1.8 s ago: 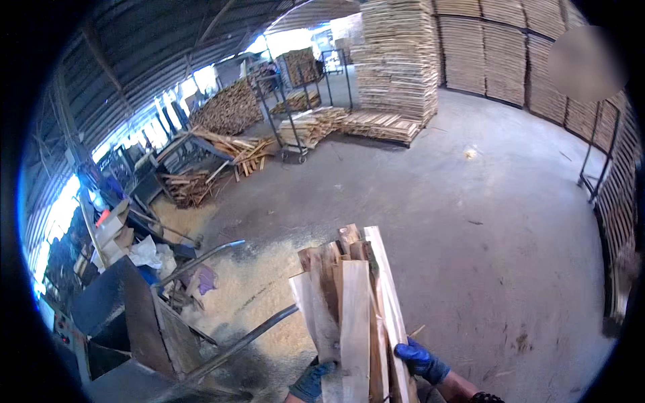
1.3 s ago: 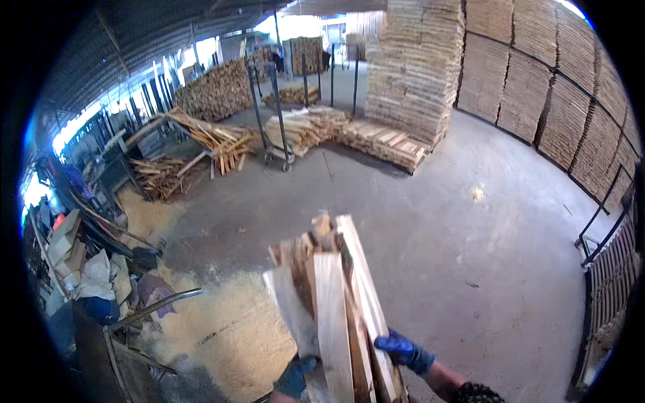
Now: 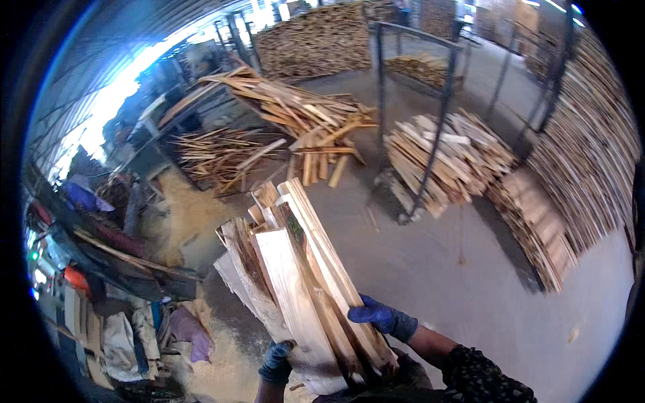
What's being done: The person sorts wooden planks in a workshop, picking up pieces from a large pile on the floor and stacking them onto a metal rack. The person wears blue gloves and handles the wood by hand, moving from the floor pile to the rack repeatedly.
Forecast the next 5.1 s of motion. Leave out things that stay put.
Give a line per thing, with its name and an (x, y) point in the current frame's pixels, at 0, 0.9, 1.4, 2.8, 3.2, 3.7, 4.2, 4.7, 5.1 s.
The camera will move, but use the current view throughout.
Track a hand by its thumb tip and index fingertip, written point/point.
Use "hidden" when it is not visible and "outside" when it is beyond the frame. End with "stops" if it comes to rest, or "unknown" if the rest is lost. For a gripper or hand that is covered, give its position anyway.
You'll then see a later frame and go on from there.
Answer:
bundle of wooden planks: (300, 287) (294, 145) (311, 112) (449, 103) (458, 116) (474, 126) (475, 153) (481, 148) (476, 151)
thin orange bark strip: hidden hidden hidden hidden (427, 89) (447, 95) (461, 122) stops
left hand: (281, 341)/(286, 328) (268, 173)/(272, 177) (280, 127)/(285, 136) (436, 90)/(438, 100) (455, 98)/(455, 109) (476, 108)/(475, 118) (474, 144)/(479, 149) (465, 136)/(476, 141) (461, 131)/(463, 135)
right hand: (345, 312)/(335, 301) (314, 132)/(313, 137) (323, 96)/(320, 102) (443, 92)/(446, 102) (450, 107)/(451, 117) (464, 119)/(464, 126) (464, 136)/(467, 143) (478, 138)/(482, 144) (477, 144)/(485, 149)

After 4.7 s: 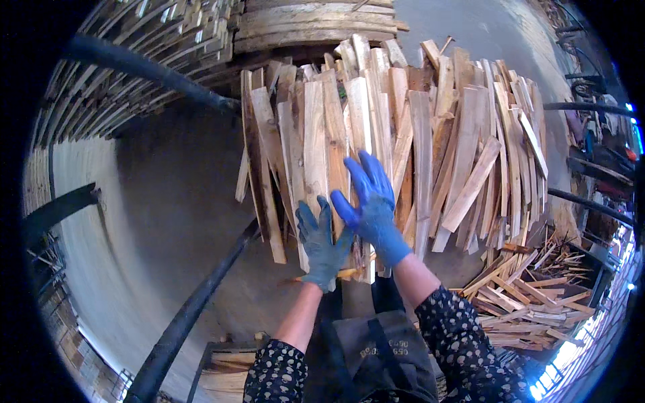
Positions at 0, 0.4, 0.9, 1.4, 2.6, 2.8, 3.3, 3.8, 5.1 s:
bundle of wooden planks: (317, 171) (318, 179) (314, 191) stops
pale straight plank: (335, 166) (335, 166) (341, 193) (384, 227) outside outside outside hidden hidden
knotty plank with ragged tip: (315, 171) (318, 184) (322, 208) (329, 248) (344, 376) (337, 382) (334, 378) (339, 380) (405, 301)
thin orange bark strip: (338, 275) (338, 275) (338, 275) (338, 275) (338, 275) (338, 275) (338, 275) (338, 275) (265, 310)
left hand: (346, 229)/(316, 202) (319, 259)/(297, 251) (354, 279)/(347, 274) (350, 306)/(344, 295) (381, 373)/(382, 362) (377, 380)/(373, 370) (372, 379)/(373, 367) (392, 384)/(387, 372) (281, 315)/(285, 311)
right hand: (338, 194)/(352, 160) (331, 186)/(332, 147) (351, 260)/(351, 234) (405, 285)/(383, 271) outside/(327, 397) outside (341, 380)/(330, 372) (359, 386)/(340, 374) (391, 318)/(390, 301)

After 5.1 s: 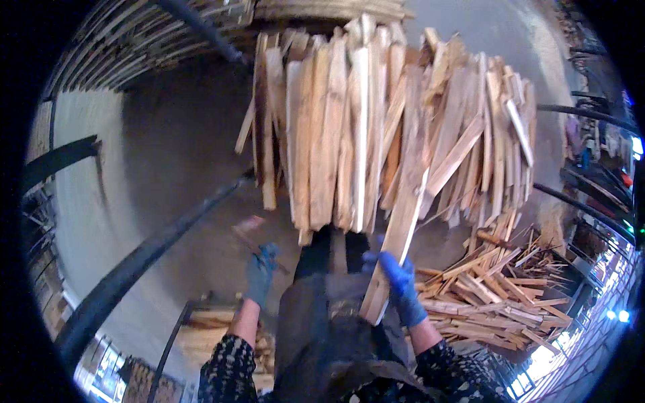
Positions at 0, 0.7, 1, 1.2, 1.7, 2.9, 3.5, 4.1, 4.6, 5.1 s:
knotty plank with ragged tip: (401, 227) (404, 212) (409, 210) (408, 200) (403, 201) (394, 193) (384, 179) (380, 180) (382, 179) (405, 214)
tan plank with tapered tip: (328, 136) (330, 123) (329, 128) (358, 160) (435, 210) (406, 198) (391, 173) (384, 173) (388, 175) (434, 222)
pale plank with bark edge: hidden (347, 146) (347, 146) (347, 146) (347, 146) (335, 145) (335, 163) (335, 160) (344, 163) (378, 191)
thin orange bark strip: (254, 245) (230, 192) stops
left hand: (270, 252)/(274, 251) (328, 208)/(304, 191) (313, 215)/(305, 208) (343, 260)/(332, 249) (372, 250)/(364, 241) (322, 204)/(334, 202) (325, 227)/(336, 216) (340, 237)/(329, 203) (354, 251)/(329, 205) (383, 283)/(356, 241)
right hand: (383, 256)/(382, 242) (384, 256)/(378, 246) (394, 255)/(386, 249) (395, 247)/(389, 237) (418, 245)/(393, 232) (389, 251)/(383, 230) (395, 211)/(363, 208) (390, 211)/(365, 203) (387, 212)/(365, 204) (410, 255)/(388, 235)

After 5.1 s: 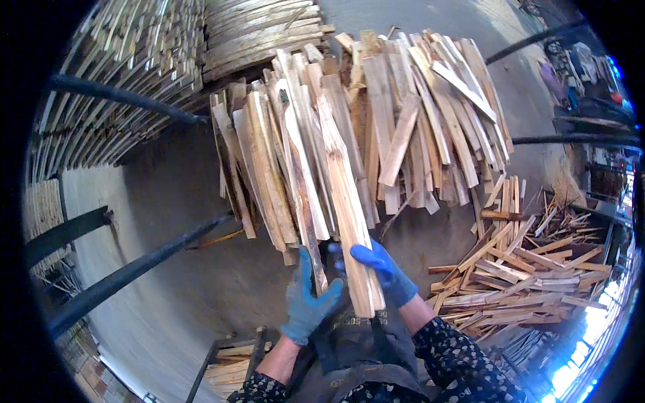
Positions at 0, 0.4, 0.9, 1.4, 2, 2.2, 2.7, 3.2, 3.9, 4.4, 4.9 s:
knotty plank with ragged tip: (347, 212) (444, 263) (431, 312) (393, 324) (442, 326) (446, 317) (483, 289) (489, 288) (494, 366) (465, 391) (452, 399)
tan plank with tapered tip: (350, 207) (409, 248) (397, 295) (368, 312) (411, 315) (417, 309) (455, 286) (460, 283) (472, 314) (452, 341) (442, 360)
pale plank with bark edge: (304, 196) (428, 180) (492, 250) (437, 288) (532, 255) (524, 247) (554, 212) hidden hidden hidden hidden
left hand: (342, 284)/(303, 247) (396, 278)/(379, 235) (447, 308)/(450, 267) (427, 298)/(423, 298) (503, 278)/(521, 263) (511, 266)/(511, 259) (549, 227)/(546, 226) (512, 258)/(508, 256) (497, 361)/(493, 357) (471, 384)/(462, 381) (457, 401)/(449, 397)
right hand: (357, 250)/(342, 237) (443, 308)/(425, 286) (429, 324)/(410, 315) (397, 324)/(384, 314) (446, 329)/(434, 320) (449, 318)/(439, 310) (482, 296)/(477, 287) (492, 290)/(483, 282) (483, 370)/(480, 364) (458, 396)/(454, 390) outside/(439, 402)

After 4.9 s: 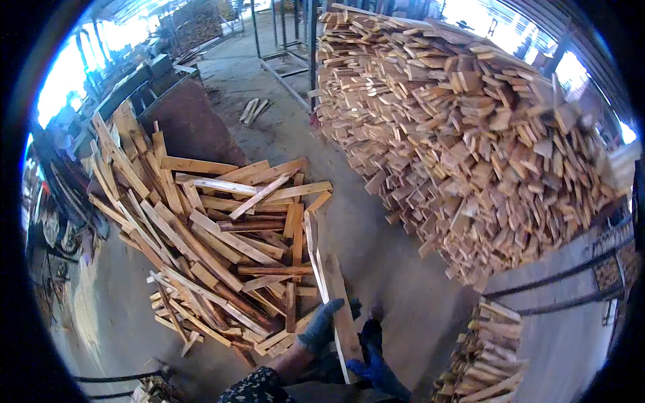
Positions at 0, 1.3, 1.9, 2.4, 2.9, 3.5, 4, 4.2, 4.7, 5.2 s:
tan plank with tapered tip: (324, 297) (286, 99) (292, 115) (292, 115) hidden hidden hidden hidden hidden hidden
light plank with small knots: (290, 307) (290, 307) (290, 307) (290, 307) (290, 307) (337, 242) (342, 231) (345, 232) (344, 232) (353, 229)
orange-brown bark slab: hidden (278, 269) (278, 269) (278, 269) (278, 269) (287, 277) (316, 302) (322, 306) (326, 309) (334, 315)
flat greyish plank: hidden hidden (271, 278) (271, 278) (271, 278) (282, 285) (315, 307) (318, 311) (321, 312) (327, 319)
left hand: (341, 300)/(351, 300) (351, 297)/(349, 295) (361, 348)/(362, 347) (341, 370)/(340, 368) (312, 290)/(312, 290) (309, 284)/(309, 287) (345, 306)/(348, 309) (356, 306)/(357, 310) (360, 309)/(359, 312) (370, 311)/(368, 313)
right hand: (349, 362)/(357, 337) (320, 140)/(317, 142) (371, 255)/(368, 256) (358, 306)/(354, 305) (334, 259)/(336, 251) (334, 243)/(336, 239) (349, 237)/(346, 222) (350, 239)/(347, 225) (345, 238)/(339, 226) (308, 255)/(310, 255)

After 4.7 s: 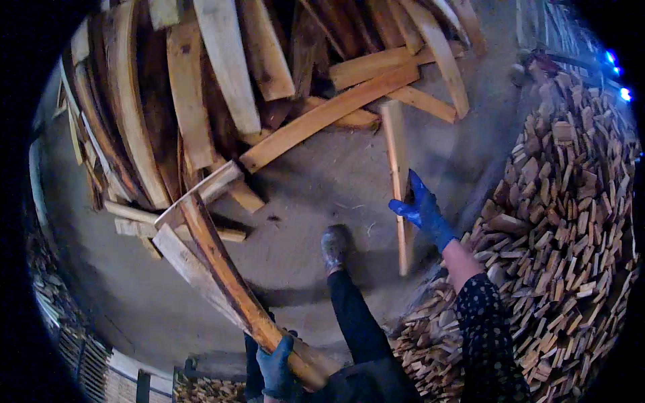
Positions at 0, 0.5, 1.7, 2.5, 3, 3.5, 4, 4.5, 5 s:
orange-brown bark slab: (240, 297) (243, 295) (186, 352) (179, 309) (173, 304) (164, 293) stops
flat greyish plank: (227, 302) (227, 300) (163, 365) (151, 332) (143, 337) (167, 316) (163, 299) (150, 309) (150, 309)
flat orange-tan plank: (328, 113) (328, 113) (205, 300) (201, 287) stops
long narrow yellowish plank: (156, 219) (156, 219) (156, 219) (156, 219) (156, 219) (156, 219) (174, 201) (150, 277) (148, 313)
left hand: (287, 340)/(280, 331) (294, 339)/(288, 330) (216, 352)/(229, 342) (218, 312)/(219, 302) (213, 327)/(213, 315) (226, 326)/(226, 321) (217, 292)/(213, 293) (218, 295)/(217, 287) (200, 306)/(203, 294)
right hand: (390, 202)/(404, 170) (316, 141)/(316, 140) (238, 302)/(231, 291) (204, 318)/(203, 293) (189, 304)/(197, 299) (205, 291)/(198, 277) (229, 221)/(226, 199) (205, 285)/(212, 277) (241, 237)/(237, 211)

